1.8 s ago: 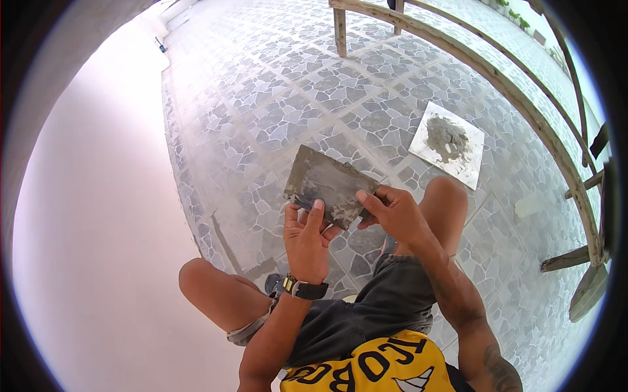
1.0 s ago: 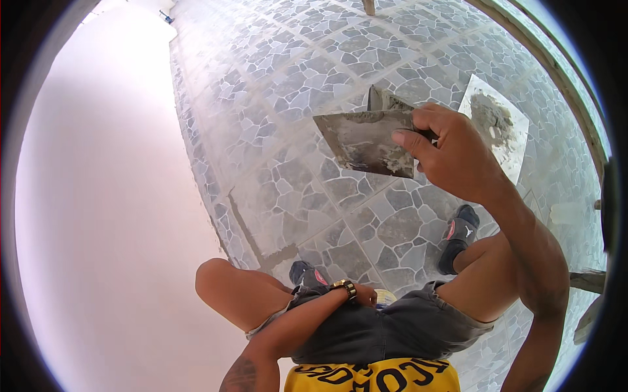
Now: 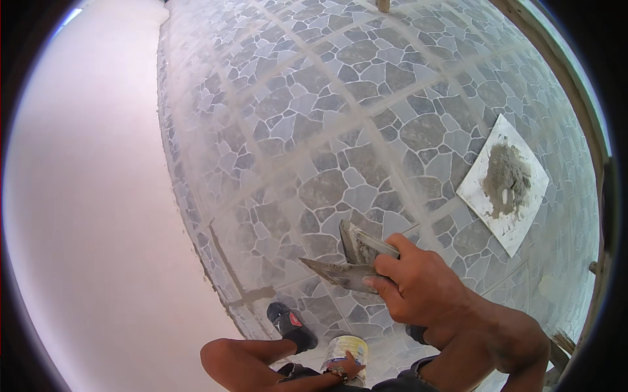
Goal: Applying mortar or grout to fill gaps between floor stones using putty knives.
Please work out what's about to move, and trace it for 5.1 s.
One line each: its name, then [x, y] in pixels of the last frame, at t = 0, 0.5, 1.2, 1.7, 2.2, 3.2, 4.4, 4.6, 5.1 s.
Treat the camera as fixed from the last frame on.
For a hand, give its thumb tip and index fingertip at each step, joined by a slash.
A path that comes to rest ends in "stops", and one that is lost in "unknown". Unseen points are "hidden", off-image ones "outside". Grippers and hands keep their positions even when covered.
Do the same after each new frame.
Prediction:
wide metal putty knife: [343, 274] [394, 304] outside hidden hidden outside hidden hidden hidden
narrow metal putty knife: [365, 246] [409, 271] outside hidden hidden hidden hidden hidden hidden
yellow paint can: [346, 357] [412, 352] [425, 359] [420, 363] stops
left hand: [354, 367]/[353, 358] [419, 368]/[420, 358] outside outside outside outside outside stops
right hand: [373, 285]/[382, 277] [422, 305]/[426, 295] outside unknown

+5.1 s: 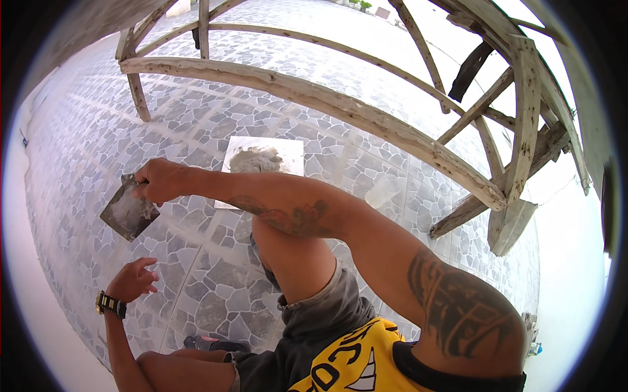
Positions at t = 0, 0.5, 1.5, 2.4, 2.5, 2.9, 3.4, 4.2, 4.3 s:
wide metal putty knife: [129, 211] [129, 213] [120, 221] [94, 255] [90, 264] [88, 275] [84, 287] [84, 297] [84, 297]
narrow metal putty knife: [129, 178] [126, 182] [117, 189] [85, 224] [78, 234] [74, 247] [69, 264] [68, 275] [68, 274]
left hand: [153, 275]/[153, 262] [150, 278]/[150, 265] [142, 282]/[144, 271] [120, 308]/[121, 294] [117, 313]/[118, 299] [113, 322]/[114, 308] [113, 333]/[112, 316] [111, 341]/[111, 325] [111, 341]/[111, 324]
right hand: [135, 194]/[145, 197] [135, 197]/[145, 199] [124, 205]/[135, 205] [93, 238]/[104, 234] [89, 249]/[99, 245] [85, 259]/[94, 256] [81, 275]/[90, 272] [79, 286]/[85, 279] [80, 285]/[85, 278]

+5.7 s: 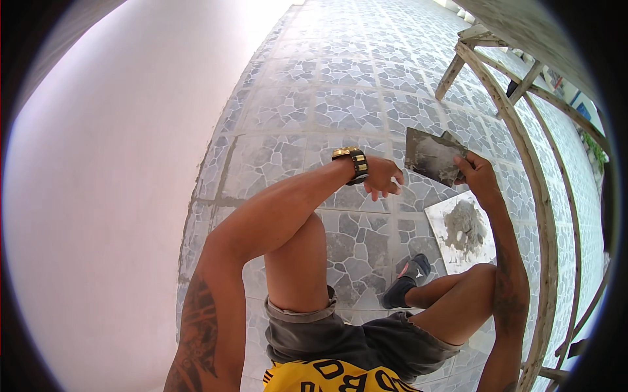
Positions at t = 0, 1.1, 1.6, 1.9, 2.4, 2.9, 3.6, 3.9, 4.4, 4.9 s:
wide metal putty knife: [434, 157] [435, 156] [438, 155] [436, 156] [437, 156] [437, 158] [441, 157] [440, 158] [448, 144] [473, 130]
narrow metal putty knife: [450, 138] [451, 138] [455, 137] [453, 138] [455, 138] [455, 139] [457, 139] [457, 140] [466, 131] [488, 161]
left hand: [397, 190]/[398, 183] [401, 190]/[400, 183] [403, 189]/[403, 182] [404, 189]/[403, 182] [405, 189]/[404, 182] [405, 190]/[405, 182] [407, 189]/[408, 181] [407, 189]/[408, 182] [433, 173]/[424, 162] [458, 136]/[459, 141]
right hand: [456, 157]/[452, 161] [457, 157]/[455, 163] [460, 155]/[456, 161] [459, 156]/[455, 160] [460, 156]/[456, 158] [459, 157]/[458, 165] [461, 156]/[460, 164] [461, 157]/[459, 165] [469, 149]/[464, 154] [493, 145]/[483, 148]

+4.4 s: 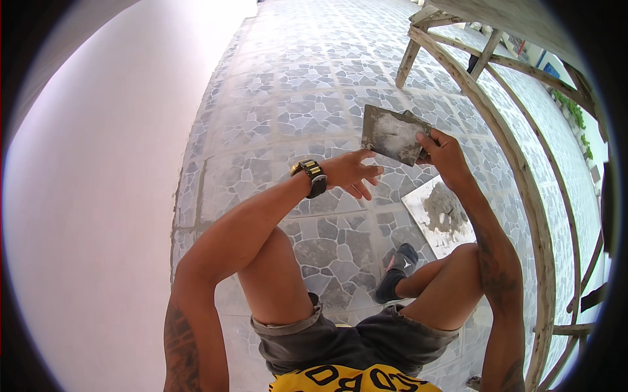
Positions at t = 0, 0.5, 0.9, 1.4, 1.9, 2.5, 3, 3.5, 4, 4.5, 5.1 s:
wide metal putty knife: [394, 134] [420, 113] [422, 129] [419, 175] [439, 179] [451, 181] [456, 188] [458, 192] [450, 189] [444, 202] [453, 202]
narrow metal putty knife: [412, 116] [443, 142] [476, 155] [466, 183] [423, 213] [426, 213] [427, 213] [428, 214] [428, 215] [428, 217] [435, 223]
left hand: [380, 169]/[374, 158] [403, 123]/[406, 128] [403, 125]/[403, 126] [416, 175]/[411, 171] [438, 177]/[437, 172] [450, 177]/[453, 175] [452, 188]/[457, 189] [453, 193]/[456, 194] [449, 188]/[448, 183] [445, 200]/[441, 201] [452, 202]/[450, 206]
right hand: [418, 135]/[414, 141] [446, 124]/[437, 129] [469, 152]/[464, 151] [468, 188]/[465, 185] [424, 220]/[424, 212] [427, 218]/[430, 213] [429, 218]/[431, 212] [429, 219]/[431, 213] stops

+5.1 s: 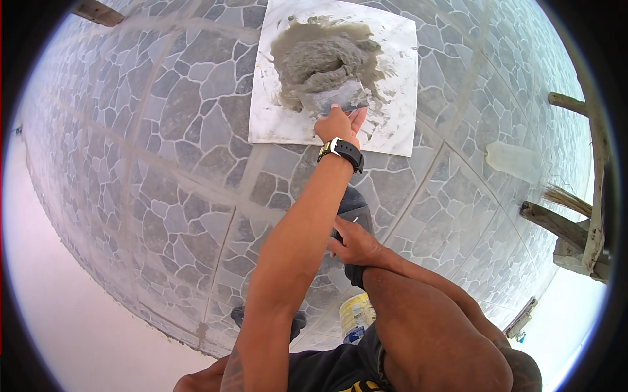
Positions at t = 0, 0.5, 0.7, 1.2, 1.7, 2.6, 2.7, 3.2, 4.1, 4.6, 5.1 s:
wide metal putty knife: [336, 99] [334, 89] [328, 87] [327, 83] [321, 63] [319, 60] [318, 61] [324, 77] [354, 108] [339, 105] [319, 93]
narrow metal putty knife: [335, 235] [337, 229] [333, 229] [329, 228] [316, 228] [374, 112] [374, 111] [376, 105] [390, 132] [385, 130] [382, 123]
left hand: [333, 103]/[338, 110] [338, 93]/[335, 97] [334, 92]/[331, 96] [328, 88]/[328, 89] [319, 73]/[319, 77] [301, 85]/[303, 88] [299, 85]/[299, 96] [306, 96]/[308, 85] [293, 128]/[337, 99] [291, 117]/[329, 97] [276, 110]/[307, 90]
right hand: [325, 242]/[321, 216] [328, 238]/[323, 213] [327, 238]/[322, 210] [326, 238]/[322, 211] [326, 238]/[322, 210] [395, 116]/[384, 111] [397, 114]/[386, 110] [397, 111]/[386, 104] [403, 122]/[389, 103] [407, 133]/[390, 112] [409, 134]/[390, 112]

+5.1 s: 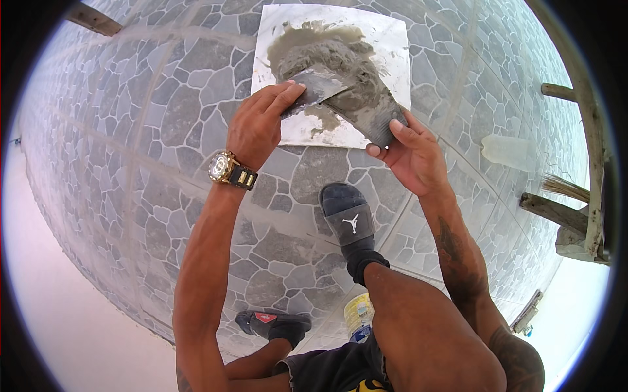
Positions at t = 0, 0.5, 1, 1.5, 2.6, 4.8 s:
wide metal putty knife: [314, 89] [293, 89] [322, 102] [308, 94] [311, 99] [309, 115]
narrow metal putty knife: [373, 113] [381, 85] [369, 87] [361, 99] [382, 94] [374, 111]
left hand: [275, 107]/[303, 86] [275, 94]/[267, 80] [290, 95]/[300, 89] [276, 95]/[278, 69] [271, 95]/[273, 73] [270, 112]/[273, 90]
right hand: [398, 120]/[380, 103] [411, 103]/[395, 83] [386, 111]/[384, 76] [390, 126]/[373, 101] [403, 116]/[394, 91] [388, 130]/[383, 102]

